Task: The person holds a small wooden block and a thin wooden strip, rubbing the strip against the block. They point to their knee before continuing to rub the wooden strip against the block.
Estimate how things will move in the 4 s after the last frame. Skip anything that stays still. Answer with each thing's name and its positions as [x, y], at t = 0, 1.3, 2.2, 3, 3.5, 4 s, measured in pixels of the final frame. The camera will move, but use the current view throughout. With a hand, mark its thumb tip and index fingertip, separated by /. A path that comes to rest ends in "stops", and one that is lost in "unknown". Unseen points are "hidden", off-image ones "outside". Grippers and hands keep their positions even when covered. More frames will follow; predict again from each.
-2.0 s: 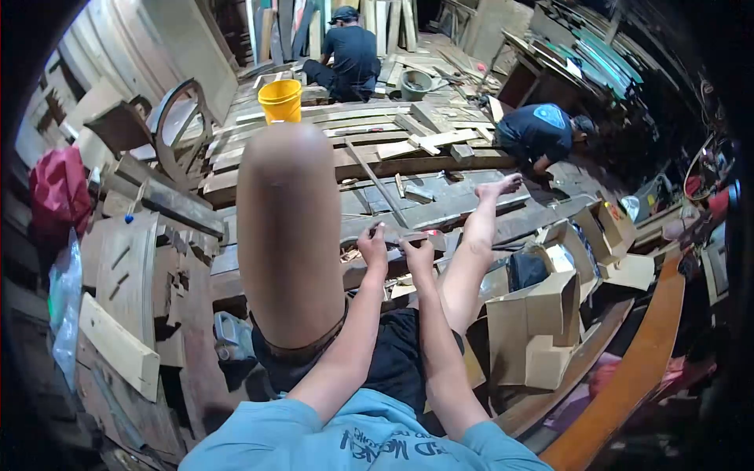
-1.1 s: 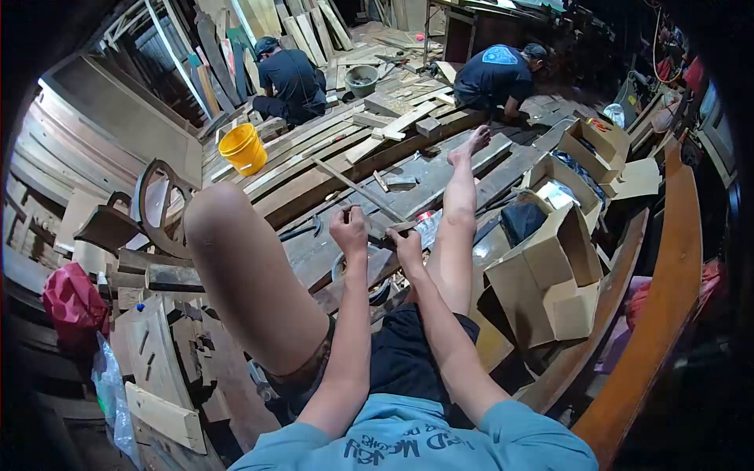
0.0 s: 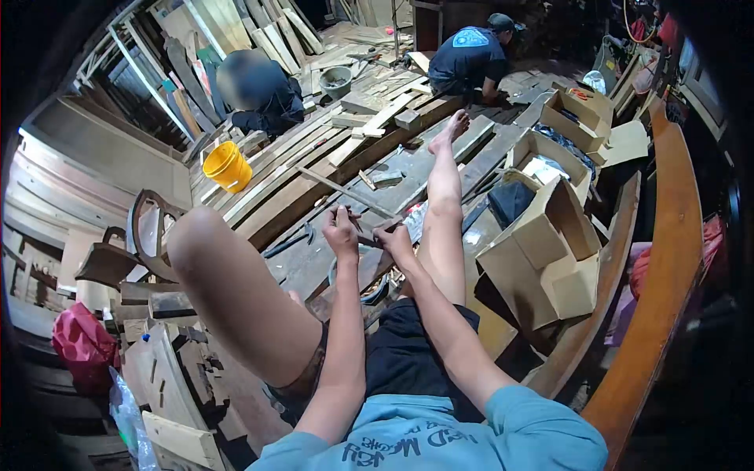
right hand: [374, 231]/[375, 233] [386, 232]/[389, 220] [384, 229]/[387, 227] [375, 228]/[376, 224] stops

